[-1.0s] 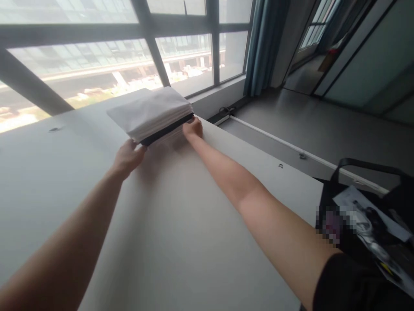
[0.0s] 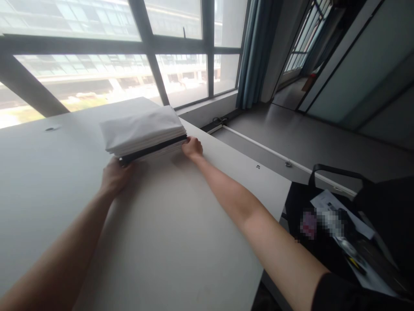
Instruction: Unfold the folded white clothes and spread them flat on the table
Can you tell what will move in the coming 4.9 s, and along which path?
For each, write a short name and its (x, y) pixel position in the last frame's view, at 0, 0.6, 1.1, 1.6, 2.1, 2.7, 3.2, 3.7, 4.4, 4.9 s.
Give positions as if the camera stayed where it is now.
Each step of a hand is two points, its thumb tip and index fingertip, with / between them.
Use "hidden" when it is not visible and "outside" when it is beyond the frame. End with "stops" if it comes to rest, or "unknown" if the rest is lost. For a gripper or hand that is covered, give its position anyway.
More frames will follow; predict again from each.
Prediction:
white garment: (142, 130) (102, 168) (98, 174) (103, 173) (103, 174) (105, 172) outside outside outside hidden
navy garment: (154, 149) (127, 188) (131, 194) (134, 194) stops
left hand: (136, 162)/(127, 160) (95, 212)/(92, 203) (99, 219)/(90, 220) (98, 225)/(92, 219) (69, 236)/(66, 219) (114, 187)/(112, 166) unknown
right hand: (184, 145)/(183, 141) (173, 168)/(169, 173) (162, 155)/(159, 160) (163, 159)/(158, 161) stops

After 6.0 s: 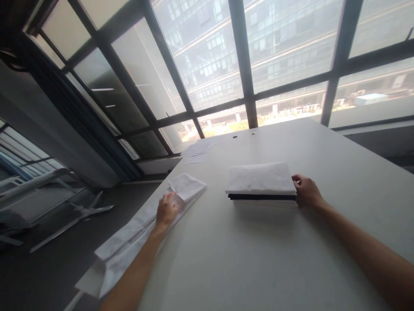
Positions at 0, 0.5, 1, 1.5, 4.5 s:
white garment: (150, 220) (157, 213) (163, 207) (156, 227) (156, 227)

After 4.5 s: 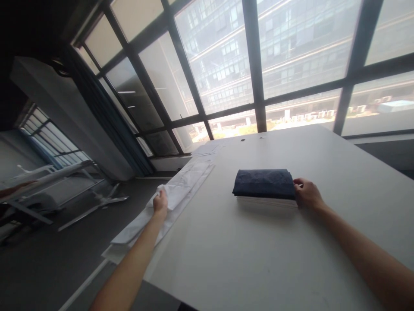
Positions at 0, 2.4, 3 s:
navy garment: (264, 183) (183, 181) (175, 190)

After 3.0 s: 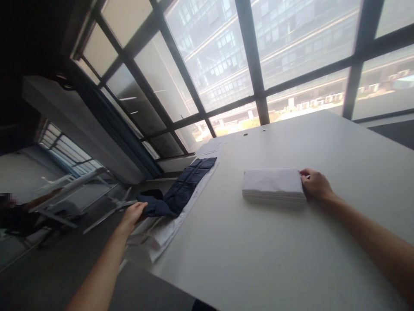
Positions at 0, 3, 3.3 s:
navy garment: (180, 190) (180, 211) (180, 211)
white garment: (273, 182) (167, 204) (153, 221)
left hand: (147, 203)/(147, 206) (142, 225)/(142, 224) (193, 204)/(198, 198)

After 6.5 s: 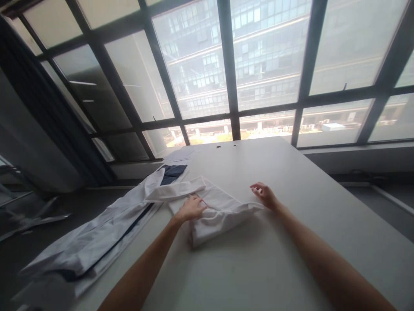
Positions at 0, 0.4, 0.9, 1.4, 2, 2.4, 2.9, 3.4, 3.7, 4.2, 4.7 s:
white garment: (210, 210) (219, 210) (247, 222) (248, 225) (246, 223) (244, 220) (245, 217) (246, 219) (249, 215) stops
left hand: (207, 204)/(206, 199) (211, 206)/(210, 196) (240, 212)/(245, 201) (235, 210)/(241, 207) (208, 183)/(210, 173) (216, 172)/(214, 174) (230, 177)/(231, 172) (234, 191)/(234, 184) stops
right hand: (253, 188)/(251, 189) (244, 193)/(241, 191) (251, 193)/(245, 189) (253, 188)/(252, 179) (255, 189)/(255, 190) (258, 184)/(258, 185) (257, 172)/(255, 168) (243, 178)/(239, 176) (243, 169)/(241, 166) (243, 160)/(242, 159) (242, 171)/(245, 167)

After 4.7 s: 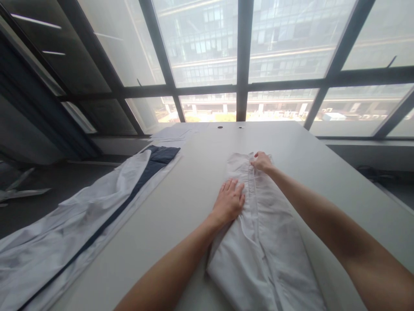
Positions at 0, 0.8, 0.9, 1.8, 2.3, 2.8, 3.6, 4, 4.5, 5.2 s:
white garment: (257, 216) (257, 217) (257, 219) (254, 206) (258, 207) (255, 219) (256, 219) (255, 221) (273, 220) (270, 223)
left hand: (244, 195)/(245, 185) (245, 194)/(244, 184) (246, 194)/(244, 183) (233, 211)/(235, 198) (234, 215)/(237, 200) (208, 199)/(222, 193) (245, 240)/(246, 222) (239, 232)/(244, 221) stops
right hand: (251, 162)/(254, 158) (252, 164)/(250, 160) (255, 164)/(253, 161) (259, 203)/(259, 189) (268, 203)/(261, 197) (271, 204)/(264, 199) (259, 213)/(260, 201) (283, 203)/(268, 188) (333, 212)/(324, 205) (276, 206)/(272, 193)

